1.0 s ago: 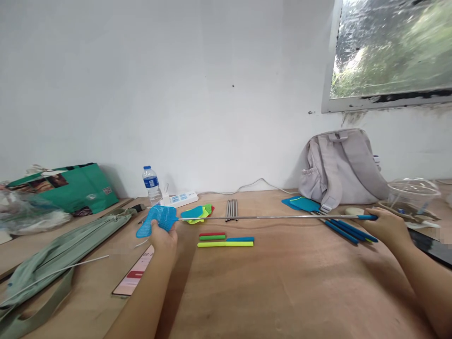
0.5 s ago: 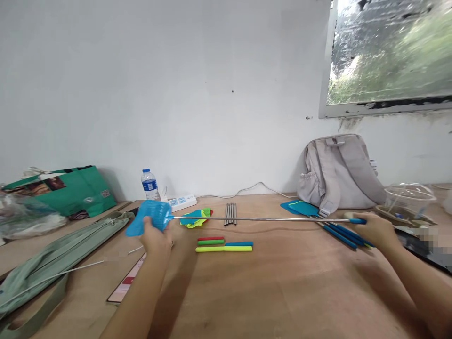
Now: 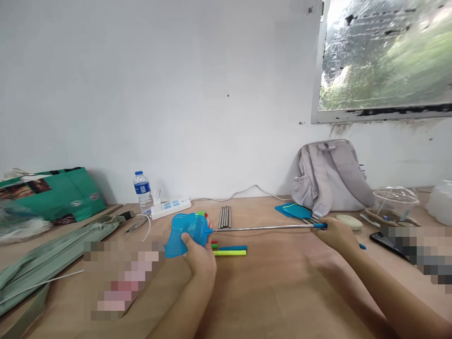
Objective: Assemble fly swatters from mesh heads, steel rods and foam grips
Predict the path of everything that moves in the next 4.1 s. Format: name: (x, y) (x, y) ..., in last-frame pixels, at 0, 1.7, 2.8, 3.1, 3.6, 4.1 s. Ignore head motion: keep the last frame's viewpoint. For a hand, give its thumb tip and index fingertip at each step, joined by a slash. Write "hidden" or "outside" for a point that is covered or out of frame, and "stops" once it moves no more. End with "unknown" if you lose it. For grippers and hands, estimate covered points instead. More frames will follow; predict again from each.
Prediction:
blue telescopic fly swatter: (263, 228) (237, 238) (309, 219) stops
right hand: (316, 226)/(320, 230) (269, 255)/(264, 252) (327, 228)/(324, 229) (330, 230)/(326, 226) (274, 240)/(269, 239) (240, 231)/(230, 226)

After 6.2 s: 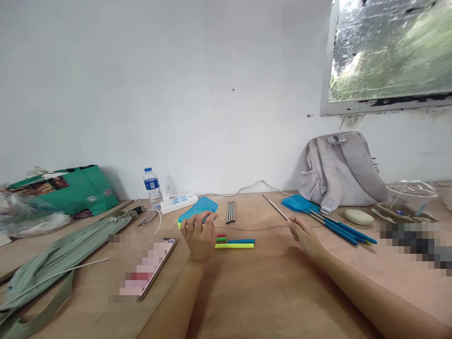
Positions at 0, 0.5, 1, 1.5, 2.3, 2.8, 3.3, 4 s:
blue mesh swatter head: (199, 210) (198, 231) (205, 237) (207, 242) (207, 245) (206, 244) (203, 241) (180, 231)
telescopic steel rod: (278, 210) (262, 236) (260, 241) (262, 245) (261, 249) (260, 249) (258, 247) (229, 219)
left hand: (210, 221)/(216, 214) (229, 237)/(232, 234) (234, 245)/(237, 243) (237, 253)/(240, 250) (244, 257)/(244, 253) (242, 256)/(243, 251) (241, 250)/(242, 247) (225, 223)/(223, 220)
right hand: (288, 223)/(290, 228) (278, 241)/(281, 244) (276, 246)/(279, 247) (278, 247)/(281, 249) (273, 251)/(276, 258) (269, 251)/(275, 259) (264, 249)/(270, 258) (261, 244)/(256, 239)

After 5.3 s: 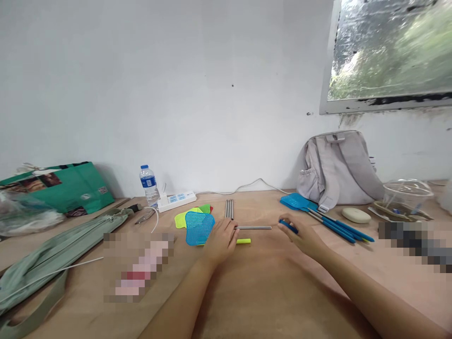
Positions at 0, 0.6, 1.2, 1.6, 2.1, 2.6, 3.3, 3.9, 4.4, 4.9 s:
blue mesh swatter head: (199, 228) (202, 231) (200, 234) (211, 243) (211, 250) (210, 241) (215, 233) (217, 230) (208, 227) (208, 227)
telescopic steel rod: (251, 228) (254, 228) (256, 232) (258, 242) (260, 251) (258, 245) (256, 239) (254, 242) (252, 238) (257, 235)
blue foam grip: (289, 226) (285, 231) (285, 235) (280, 242) (275, 252) (273, 248) (291, 239) (305, 248) (312, 244) (313, 243)
left hand: (237, 230)/(239, 228) (240, 231)/(239, 235) (243, 235)/(242, 233) (257, 247)/(253, 247) (260, 255)/(256, 257) (259, 250)/(254, 248) (249, 243)/(248, 243) (250, 245)/(251, 248) (241, 240)/(240, 244) (250, 239)/(250, 237)
right hand: (280, 225)/(278, 223) (277, 233)/(273, 228) (276, 237)/(270, 231) (273, 246)/(271, 243) (271, 251)/(276, 253) (265, 251)/(266, 249) (266, 244)/(258, 241) (259, 245)/(254, 243) (266, 241)/(267, 248) (269, 239)/(270, 243)

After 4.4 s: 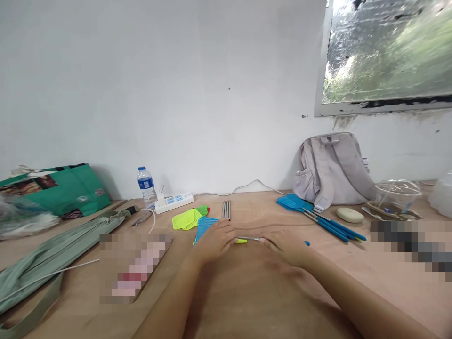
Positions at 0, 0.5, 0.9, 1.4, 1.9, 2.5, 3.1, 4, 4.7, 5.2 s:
blue mesh swatter head: (205, 228) (205, 228) (192, 230) (172, 226) (169, 217) (128, 219) (99, 223) (97, 224) (134, 206) (135, 224)
telescopic steel rod: (249, 238) (254, 235) (252, 236) (244, 225) (241, 222) (224, 228) (220, 225) (218, 225) (238, 211) (249, 221)
blue foam grip: (306, 243) (306, 243) (306, 243) hidden hidden (301, 236) hidden hidden (335, 224) (340, 219)
left hand: (238, 240)/(237, 244) (247, 240)/(246, 237) (243, 238)/(240, 237) (224, 227)/(220, 229) (224, 225)/(222, 221) (239, 235)/(235, 234) (207, 228)/(203, 230) (202, 227)/(199, 230) (182, 214)/(165, 202) (141, 218)/(154, 210)
right hand: (262, 241)/(263, 249) (265, 239)/(266, 244) (262, 239)/(262, 241) (279, 228)/(279, 229) (280, 227)/(283, 229) (258, 236)/(259, 237) (283, 228)/(286, 231) (293, 229)/(293, 232) (312, 216)/(318, 219) (326, 218)/(335, 223)

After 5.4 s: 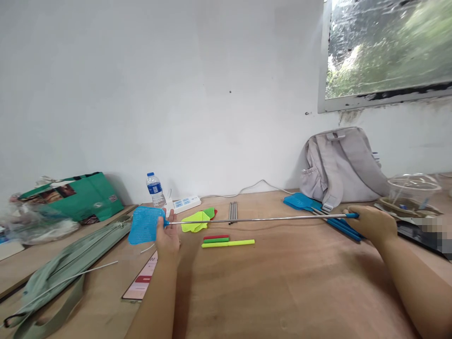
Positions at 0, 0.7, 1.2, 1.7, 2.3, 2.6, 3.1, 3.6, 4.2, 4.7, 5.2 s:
blue mesh swatter head: (146, 226) (161, 223) (170, 223) (188, 224) (204, 225) (204, 222) (224, 215) (222, 217) (274, 193) (294, 201) (292, 204)
telescopic steel rod: (258, 219) (267, 220) (258, 220) (253, 223) (257, 224) (260, 223) (266, 232) (255, 231) (298, 206) (318, 213) (315, 215)
blue foam grip: (355, 216) (362, 218) (334, 219) (305, 222) (299, 225) (301, 225) (285, 239) (277, 241) (312, 212) (347, 225) (347, 226)
left hand: (159, 219)/(163, 214) (151, 224)/(156, 219) (161, 222)/(164, 219) (182, 224)/(182, 227) (200, 226)/(198, 224) (200, 224)/(198, 221) (221, 215)/(219, 210) (222, 217)/(219, 214) (241, 234)/(242, 225) (239, 234)/(241, 227) (238, 234)/(241, 228)
right hand: (344, 215)/(347, 218) (347, 218)/(355, 223) (327, 221)/(332, 222) (300, 225)/(305, 230) (296, 225)/(302, 234) (302, 227)/(305, 234) (278, 243)/(287, 249) (270, 245)/(269, 241) (308, 214)/(304, 213) (330, 218)/(324, 213) (324, 220)/(320, 216)

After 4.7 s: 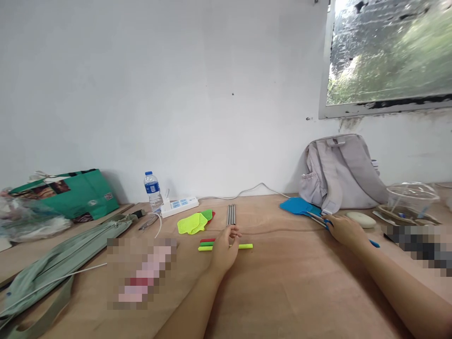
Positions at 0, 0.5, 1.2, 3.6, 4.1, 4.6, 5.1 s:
blue foam grip: (346, 232) (347, 233) (332, 233) (338, 239) stops
telescopic steel rod: (235, 215) (235, 215) (235, 215) (278, 217) (286, 233) (280, 230) (266, 242)
yellow mesh swatter head: (192, 223) (192, 223) (192, 223) (202, 226) (202, 222) (205, 219) (209, 213)
left hand: (237, 238)/(239, 231) (237, 238)/(240, 232) (235, 237)/(239, 234) (198, 238)/(199, 225) (196, 234)/(198, 222) unknown
right hand: (329, 224)/(324, 219) (323, 226)/(319, 222) (334, 224)/(327, 220) (289, 222)/(287, 236) (293, 237)/(295, 247) (291, 238)/(289, 246) (284, 256)/(282, 264)

